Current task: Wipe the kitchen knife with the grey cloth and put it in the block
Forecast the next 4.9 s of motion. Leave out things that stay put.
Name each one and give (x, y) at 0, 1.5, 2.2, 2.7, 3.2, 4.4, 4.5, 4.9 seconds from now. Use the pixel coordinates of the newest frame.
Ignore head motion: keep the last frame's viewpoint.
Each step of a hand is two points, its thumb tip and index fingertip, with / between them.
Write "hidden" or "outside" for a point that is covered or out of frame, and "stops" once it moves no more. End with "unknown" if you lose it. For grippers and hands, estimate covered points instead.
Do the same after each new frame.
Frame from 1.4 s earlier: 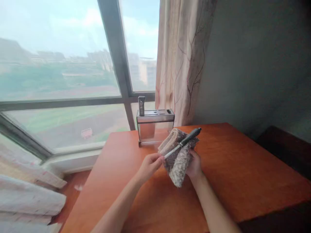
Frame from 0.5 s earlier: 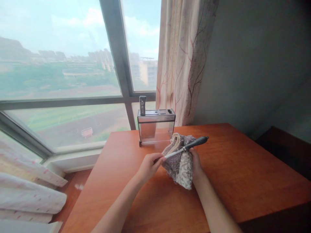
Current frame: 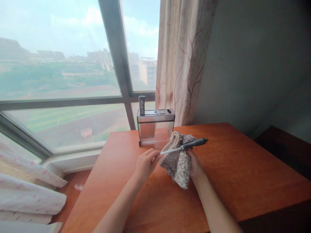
black-handled kitchen knife: (182, 148) (178, 141) (180, 144) (180, 142) (179, 142) (185, 148) stops
grey fluffy cloth: (179, 159) (178, 153) (184, 149) (180, 149) (179, 154) (179, 157) stops
left hand: (160, 156)/(160, 156) (161, 154)/(161, 157) (169, 160)/(169, 165) (167, 159)/(168, 164) (165, 158)/(165, 165) (168, 159)/(167, 168) (168, 160)/(165, 169) (166, 159)/(163, 167)
right hand: (184, 149)/(180, 149) (185, 146)/(180, 144) (182, 147)/(186, 146) (188, 144)/(184, 140) (185, 144)/(181, 143) unknown

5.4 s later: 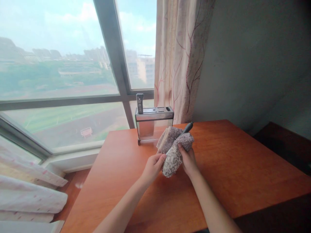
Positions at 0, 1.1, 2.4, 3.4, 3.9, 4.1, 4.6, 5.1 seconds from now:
black-handled kitchen knife: (179, 138) (172, 138) (181, 144) (185, 151) (180, 143) stops
grey fluffy cloth: (175, 150) (182, 146) (179, 155) hidden (178, 154) stops
left hand: (167, 156)/(165, 165) (164, 152)/(165, 161) (166, 157)/(166, 165) (168, 159)/(166, 167) (168, 158)/(165, 162) (167, 158)/(164, 161) (165, 157)/(164, 158) (162, 156)/(163, 155)
right hand: (178, 145)/(178, 142) (179, 149)/(183, 144) (185, 146)/(179, 146) unknown

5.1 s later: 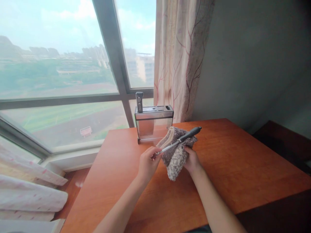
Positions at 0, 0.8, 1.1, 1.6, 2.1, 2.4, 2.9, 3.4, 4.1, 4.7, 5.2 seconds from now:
black-handled kitchen knife: (178, 142) (182, 145) (181, 153) (175, 150) (177, 149) (177, 152) (180, 146) (179, 150) (178, 147) (178, 148) (176, 146)
grey fluffy cloth: (176, 151) (188, 141) (186, 146) (184, 144) (186, 143) (186, 144) (186, 143) (184, 146) (183, 144) (182, 146) (179, 145)
left hand: (162, 154)/(162, 154) (166, 157)/(166, 164) (171, 161)/(169, 172) (166, 158)/(165, 159) (168, 159)/(168, 166) (170, 159)/(169, 167) (167, 157)/(165, 167) (170, 158)/(166, 167) (169, 158)/(167, 161) (170, 158)/(168, 162) (165, 156)/(165, 158)
right hand: (183, 146)/(180, 143) (199, 141)/(193, 135) (196, 142)/(186, 139) (190, 138)/(189, 136) (196, 140)/(187, 135) (195, 141)/(186, 137) (193, 141)/(186, 135) (192, 146)/(185, 139) (190, 142)/(186, 135) (188, 143)/(184, 137) (186, 142)/(182, 137)

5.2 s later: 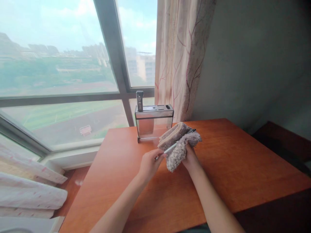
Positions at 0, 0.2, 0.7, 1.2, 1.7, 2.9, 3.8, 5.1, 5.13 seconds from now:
left hand: (165, 155)/(165, 157) (164, 154)/(165, 159) (165, 155)/(165, 156) (166, 154)/(167, 162) (166, 154)/(165, 156) (168, 154)/(166, 164) (166, 153)/(167, 163) (169, 156)/(170, 166) (169, 157)/(169, 166)
right hand: (186, 141)/(182, 137) (186, 142)/(183, 137) (185, 142)/(183, 138) (185, 142)/(184, 138) (183, 142)/(182, 138) (183, 148)/(179, 143) (182, 146)/(180, 141) (193, 140)/(186, 137) (194, 140)/(186, 137)

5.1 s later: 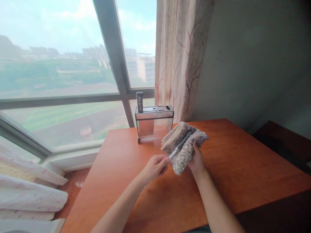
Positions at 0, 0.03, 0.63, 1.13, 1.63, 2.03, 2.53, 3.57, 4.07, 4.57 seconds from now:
black-handled kitchen knife: (176, 151) (176, 150) (174, 151) (176, 153) (175, 150) (177, 157) (174, 152) (172, 150) (172, 150) (177, 156)
left hand: (170, 157)/(171, 167) (170, 158)/(170, 167) (169, 159)/(169, 163) (171, 159)/(172, 169) (168, 159)/(169, 162) (171, 162)/(169, 171) (168, 158)/(166, 164) (167, 157)/(166, 165) (165, 156)/(165, 159) (173, 161)/(169, 170)
right hand: (194, 141)/(187, 138) (195, 141)/(187, 138) (189, 141)/(187, 137) (192, 142)/(184, 140) (191, 142)/(185, 139) (195, 143)/(186, 138) (192, 141)/(188, 136) (190, 141)/(184, 137) (189, 142)/(188, 137) (191, 148)/(191, 143)

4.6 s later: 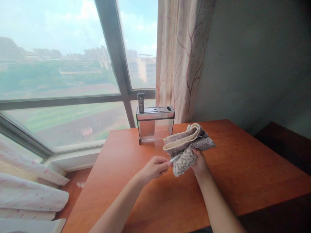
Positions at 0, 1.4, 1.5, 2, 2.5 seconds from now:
left hand: (173, 162)/(169, 171) (167, 158)/(166, 165) (168, 158)/(167, 167) (167, 159)/(165, 162) (169, 159)/(170, 168)
right hand: (191, 148)/(191, 143) (194, 144)/(193, 138) (194, 144)/(193, 138) (194, 144)/(193, 139) (198, 142)/(192, 137)

